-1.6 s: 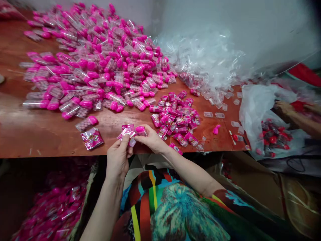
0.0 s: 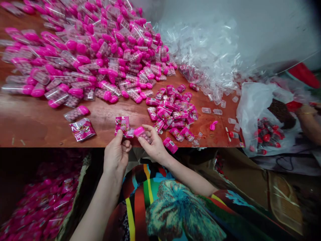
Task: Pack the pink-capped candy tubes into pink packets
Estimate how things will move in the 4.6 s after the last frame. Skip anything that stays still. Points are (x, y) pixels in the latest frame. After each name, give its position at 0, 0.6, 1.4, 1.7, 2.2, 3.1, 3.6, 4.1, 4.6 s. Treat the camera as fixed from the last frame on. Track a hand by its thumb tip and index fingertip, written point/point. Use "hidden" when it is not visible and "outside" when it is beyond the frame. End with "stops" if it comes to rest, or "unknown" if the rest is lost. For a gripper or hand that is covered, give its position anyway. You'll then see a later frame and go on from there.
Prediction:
pink-capped candy tube: (143, 135) (141, 138) (138, 139) (138, 136) (139, 137) (147, 144) (154, 147) (187, 132) hidden
pink printed packet: (127, 133) (129, 135) (129, 131) (135, 134) (138, 137) (147, 144) (154, 147) (187, 132) hidden
handful of packed candy tubes: hidden hidden hidden hidden hidden hidden (169, 134) (169, 134) (172, 123)
left hand: (125, 129)/(123, 138) (134, 131)/(134, 140) (138, 135)/(138, 143) (143, 140)/(144, 148) (142, 141)/(140, 143) (152, 149)/(144, 135) (148, 141)/(146, 135) (171, 147)/(177, 143) (172, 119)/(163, 109)
right hand: (139, 139)/(142, 127) (136, 143)/(138, 131) (138, 145)/(137, 131) (141, 139)/(139, 129) (140, 147)/(139, 132) (149, 157)/(147, 143) (152, 155)/(148, 147) (188, 135)/(189, 128) (173, 135)/(180, 126)

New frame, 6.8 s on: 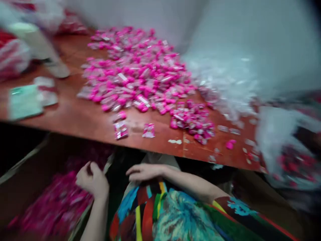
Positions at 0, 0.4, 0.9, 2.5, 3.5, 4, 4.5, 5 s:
handful of packed candy tubes: hidden (192, 120) (199, 115) hidden hidden hidden hidden hidden
right hand: (128, 177)/(126, 172) (203, 129)/(210, 126) (203, 117)/(205, 114) (193, 109)/(185, 111) (191, 93)/(190, 93) unknown

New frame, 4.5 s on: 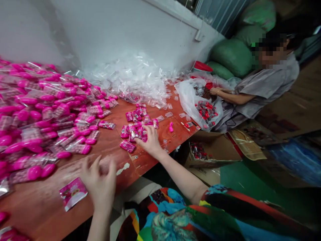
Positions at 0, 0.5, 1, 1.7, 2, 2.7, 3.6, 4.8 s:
pink-capped candy tube: hidden hidden hidden (123, 133) (117, 136) (87, 164) (136, 154) (128, 181)
pink printed packet: hidden hidden hidden (123, 137) (119, 138) (88, 169) (118, 178) (114, 173)
handful of packed candy tubes: (138, 133) (139, 133) (142, 132) (147, 131) (144, 132) hidden hidden hidden
right hand: (132, 143)/(138, 128) (140, 140)/(140, 130) (143, 135)/(145, 123) (146, 133)/(144, 125) (142, 135)/(142, 125) unknown

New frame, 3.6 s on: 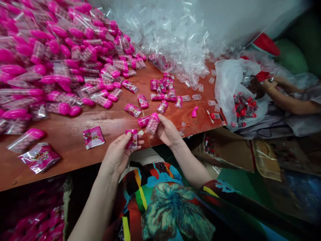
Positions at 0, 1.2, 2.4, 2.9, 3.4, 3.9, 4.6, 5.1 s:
pink-capped candy tube: (153, 123) (139, 145) (144, 141) (145, 140) (143, 144) (144, 142) (144, 141) (141, 141)
pink printed packet: (131, 139) (127, 133) (136, 128) (137, 128) (133, 133) (133, 134) (140, 140) (141, 141)
left hand: (134, 134)/(137, 135) (127, 129)/(137, 127) (141, 134)/(145, 139) (143, 137)/(147, 141) (141, 135)/(143, 140) (143, 138)/(147, 143) (143, 142)/(134, 131) (147, 145)/(139, 134)
right hand: (156, 115)/(150, 120) (141, 145)/(140, 139) (146, 144)/(145, 133) (147, 142)/(146, 130) (146, 146)/(145, 137) (146, 147)/(145, 136) (147, 151)/(145, 138) (147, 153)/(146, 143)

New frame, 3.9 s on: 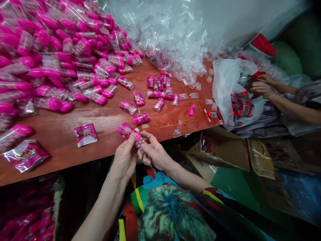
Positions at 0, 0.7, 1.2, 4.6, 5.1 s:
pink printed packet: (127, 132) (135, 138) (136, 139) hidden hidden
handful of packed candy tubes: (157, 86) (157, 86) (157, 86) (138, 73) outside
left hand: (138, 135)/(142, 141) (137, 139)/(129, 128) (142, 143)/(134, 132) (144, 83)/(132, 66) outside
right hand: (141, 145)/(140, 134) (142, 150)/(140, 136) (141, 151)/(141, 141) (138, 78)/(135, 68) outside

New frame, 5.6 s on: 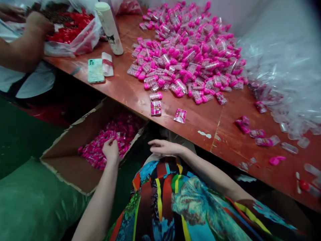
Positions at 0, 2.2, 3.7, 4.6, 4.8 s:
bunch of pink-capped candy tubes: (183, 87) (183, 87) (183, 87) (185, 76) (192, 84)
left hand: (123, 136)/(121, 133) (120, 137)/(116, 136) (188, 120)/(192, 117) (175, 61)/(164, 54) (182, 71)/(171, 67)
right hand: (150, 151)/(147, 144) (133, 134)/(136, 127) (207, 135)/(200, 132) (186, 95)/(191, 83) (197, 100)/(202, 88)

